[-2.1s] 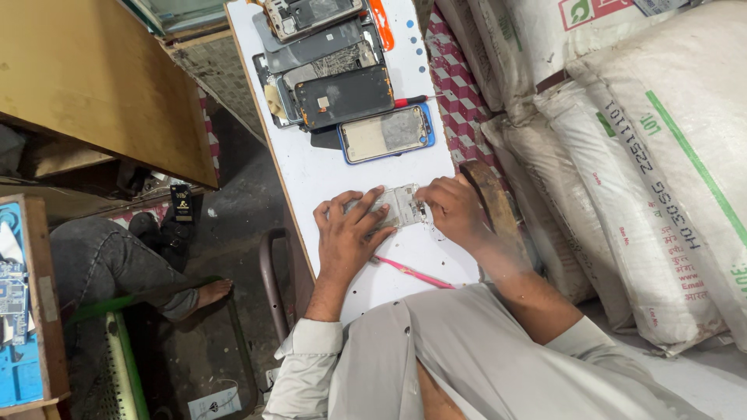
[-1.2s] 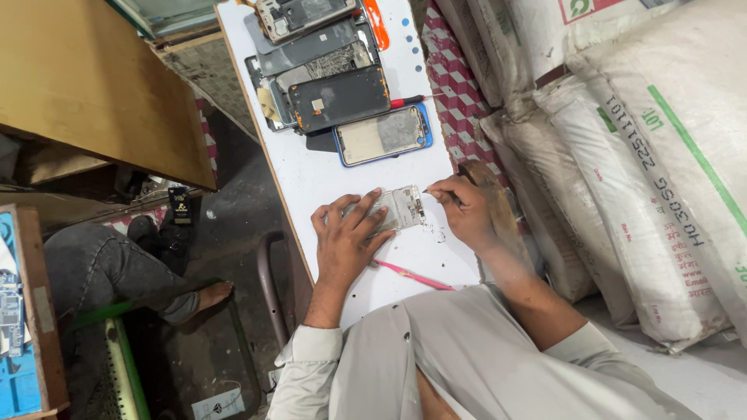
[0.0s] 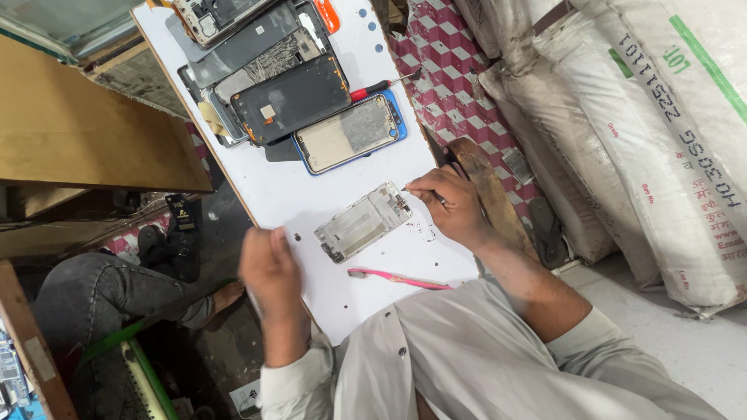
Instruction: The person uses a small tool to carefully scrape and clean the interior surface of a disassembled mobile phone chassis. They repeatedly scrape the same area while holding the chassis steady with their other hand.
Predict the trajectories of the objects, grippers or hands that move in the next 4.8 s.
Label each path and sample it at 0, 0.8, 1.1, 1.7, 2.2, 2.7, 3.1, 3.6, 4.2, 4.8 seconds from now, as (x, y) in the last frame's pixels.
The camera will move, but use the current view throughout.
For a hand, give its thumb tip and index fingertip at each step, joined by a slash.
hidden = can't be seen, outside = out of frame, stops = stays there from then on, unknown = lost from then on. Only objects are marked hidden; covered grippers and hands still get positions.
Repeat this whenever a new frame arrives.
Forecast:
small thin scraping tool: (420, 190) (410, 189) (407, 194) (398, 193) (398, 192) stops
left hand: (278, 228)/(280, 242) (338, 241)/(320, 223) (384, 241)/(368, 211) stops
right hand: (415, 190)/(411, 186) (417, 192)/(404, 184) (403, 193)/(400, 190) (400, 192)/(392, 189) (400, 189)/(391, 190) (410, 188)/(391, 187) stops

